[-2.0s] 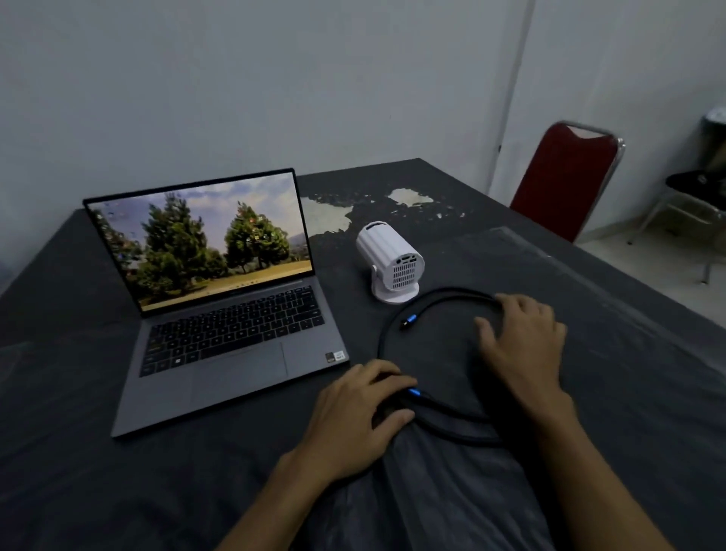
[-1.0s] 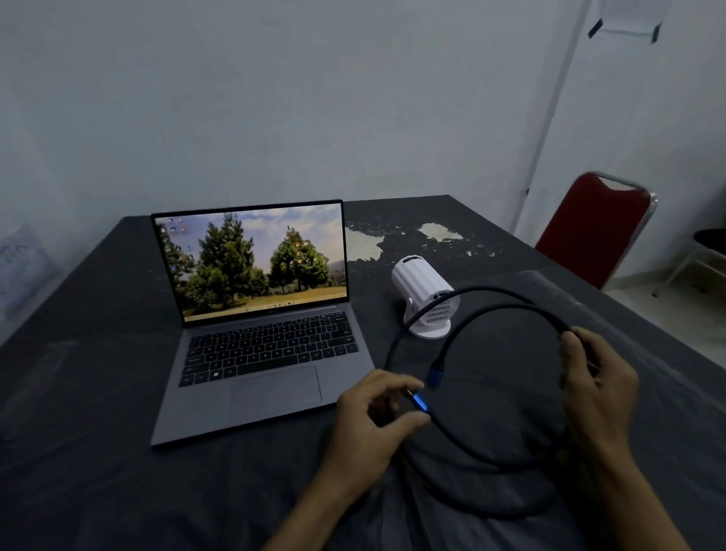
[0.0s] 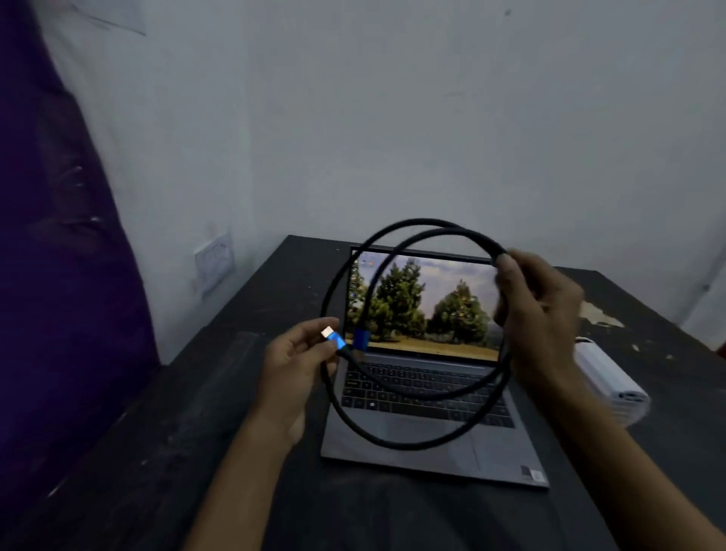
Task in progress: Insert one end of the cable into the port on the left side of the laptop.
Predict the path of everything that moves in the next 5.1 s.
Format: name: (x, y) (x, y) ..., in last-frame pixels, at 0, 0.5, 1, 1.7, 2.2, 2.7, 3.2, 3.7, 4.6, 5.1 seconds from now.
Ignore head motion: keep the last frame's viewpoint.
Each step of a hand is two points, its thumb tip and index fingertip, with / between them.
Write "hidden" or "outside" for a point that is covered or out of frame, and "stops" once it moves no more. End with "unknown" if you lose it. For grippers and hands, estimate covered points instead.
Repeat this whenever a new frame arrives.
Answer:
black cable with blue connectors: (415, 333) (260, 315) (261, 333) (256, 335) (256, 335) (278, 341) (287, 341) (284, 337) stops
left hand: (335, 344)/(340, 326) (229, 339)/(244, 349) (233, 370)/(240, 378) (228, 362)/(240, 367) (248, 368)/(247, 364) (284, 390)/(284, 370) (321, 384)/(324, 370) (326, 374)/(329, 364) stops
right hand: (506, 257)/(489, 260) (279, 227)/(278, 236) (251, 305)/(242, 265) (295, 357)/(287, 356) (355, 395)/(350, 363) (500, 429)/(507, 405) stops

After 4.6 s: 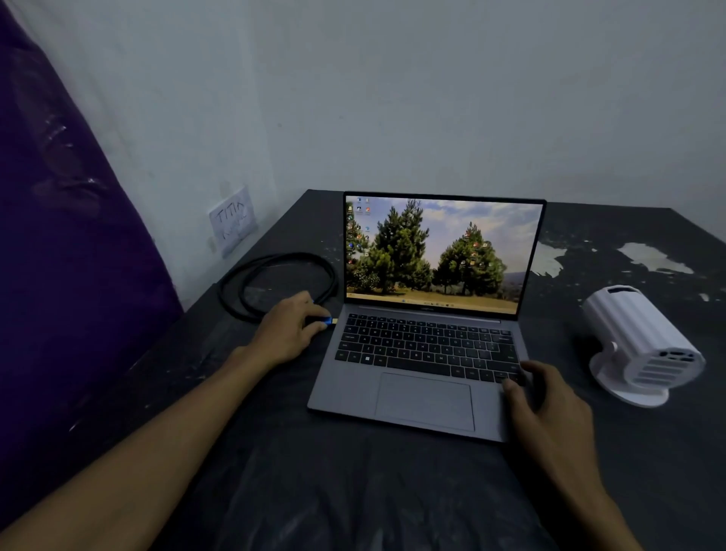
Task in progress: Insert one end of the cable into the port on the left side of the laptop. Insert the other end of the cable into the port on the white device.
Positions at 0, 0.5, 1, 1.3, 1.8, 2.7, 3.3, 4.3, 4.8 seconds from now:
black cable with blue connectors: (278, 289) (279, 288) (279, 288) (278, 289) (277, 290) (275, 252) (268, 221) (531, 355) (598, 400)
left hand: (325, 322)/(330, 313) (324, 327)/(331, 317) (326, 326)/(334, 315) (326, 326)/(333, 318) (321, 302)/(310, 297) (227, 236)/(247, 243) (227, 232)/(241, 236) (333, 273)/(343, 272) (333, 259)/(346, 282)
right hand: (507, 384)/(519, 366) (507, 382)/(520, 364) (501, 377)/(516, 365) (498, 374)/(515, 365) (505, 381)/(513, 371) (478, 383)/(493, 351) (340, 280)/(327, 269) (607, 278)/(580, 269) (652, 331)/(617, 315)

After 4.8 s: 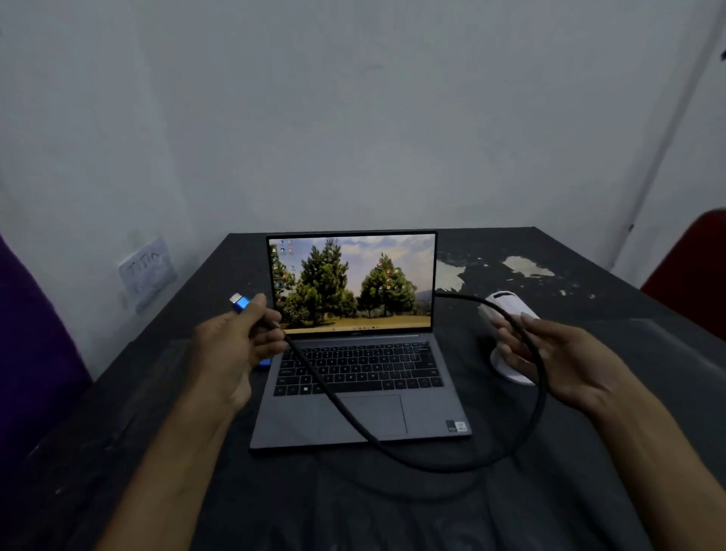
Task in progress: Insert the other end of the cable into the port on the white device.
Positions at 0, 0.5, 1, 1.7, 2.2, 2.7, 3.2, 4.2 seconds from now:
black cable with blue connectors: (488, 381) (542, 323) (574, 344) (583, 353) (583, 346) (581, 344) (582, 345) (576, 341)
small white projector: (513, 332) (513, 332) (513, 332) (530, 334) (519, 332) stops
left hand: (262, 298)/(276, 317) (406, 356)/(417, 358) (502, 379)/(519, 385) (527, 335)/(531, 306) (534, 312)/(508, 328) (535, 320)/(502, 316) (539, 322)/(497, 309) (541, 327)/(500, 311)
right hand: (517, 321)/(495, 313) (607, 329)/(597, 312) (578, 373)/(584, 358) (546, 386)/(537, 378) (546, 361)/(536, 360) (549, 355)/(540, 350) (547, 357)/(537, 363) (544, 353)/(551, 359)

